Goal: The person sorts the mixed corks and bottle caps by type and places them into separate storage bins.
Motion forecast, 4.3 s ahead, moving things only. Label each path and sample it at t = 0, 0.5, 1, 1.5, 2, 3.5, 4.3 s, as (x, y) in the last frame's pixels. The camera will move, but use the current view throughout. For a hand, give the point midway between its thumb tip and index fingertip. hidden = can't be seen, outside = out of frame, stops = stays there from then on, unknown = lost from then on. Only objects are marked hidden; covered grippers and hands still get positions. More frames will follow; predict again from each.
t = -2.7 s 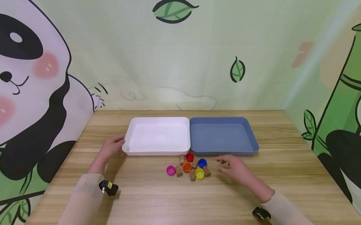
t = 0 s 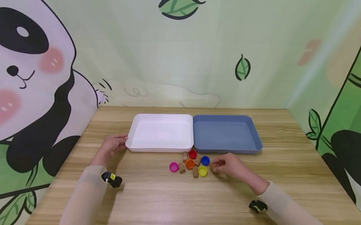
brown cork: (213, 167) (213, 162) (214, 153) (214, 144) (216, 134) (223, 100) (217, 102)
right hand: (208, 163) (209, 160) (211, 151) (210, 143) (213, 133) (220, 101) (213, 103)

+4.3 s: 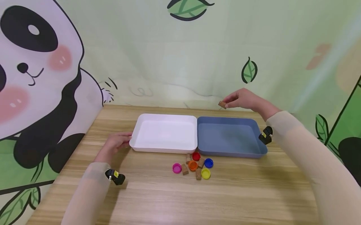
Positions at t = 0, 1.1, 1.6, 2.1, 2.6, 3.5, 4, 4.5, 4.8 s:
brown cork: (222, 104) (222, 118) (221, 125) (223, 128) (224, 130) (223, 130) (225, 124) stops
right hand: (218, 105) (217, 119) (217, 125) (218, 127) (219, 129) (219, 128) (225, 120) (232, 109) (234, 110)

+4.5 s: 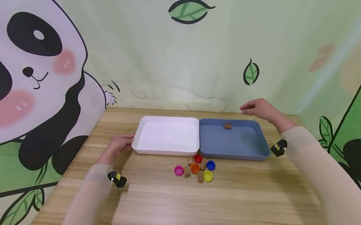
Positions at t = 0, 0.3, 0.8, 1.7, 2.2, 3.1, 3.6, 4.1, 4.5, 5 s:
right hand: (234, 111) (236, 112) (230, 127) (217, 154) (211, 159) (206, 161) (206, 161) (208, 161) stops

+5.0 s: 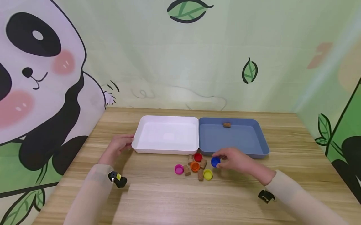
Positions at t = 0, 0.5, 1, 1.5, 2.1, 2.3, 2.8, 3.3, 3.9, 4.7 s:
blue bottle cap: (215, 162) (215, 156) (216, 151) (215, 142) (213, 130) (212, 124) (206, 112) (198, 108) (186, 104) (175, 110)
right hand: (209, 158) (210, 153) (209, 149) (209, 141) (207, 129) (207, 123) (202, 113) (195, 108) (183, 105) (174, 109)

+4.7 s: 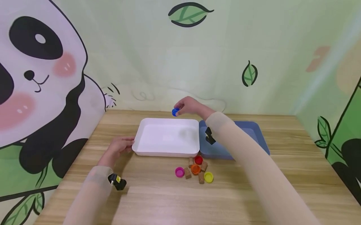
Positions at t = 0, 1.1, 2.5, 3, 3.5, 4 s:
blue bottle cap: (176, 112) (172, 132) (170, 140) stops
right hand: (174, 112) (170, 130) (168, 138) (169, 138) (168, 138) (169, 131)

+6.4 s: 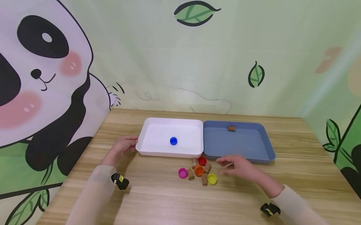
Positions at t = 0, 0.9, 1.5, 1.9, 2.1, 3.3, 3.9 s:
yellow bottle cap: (212, 179) (212, 179) (212, 179) (212, 179) (213, 178) (217, 168) (219, 153)
right hand: (212, 163) (209, 173) (207, 174) (207, 173) (208, 173) (212, 164) (214, 150)

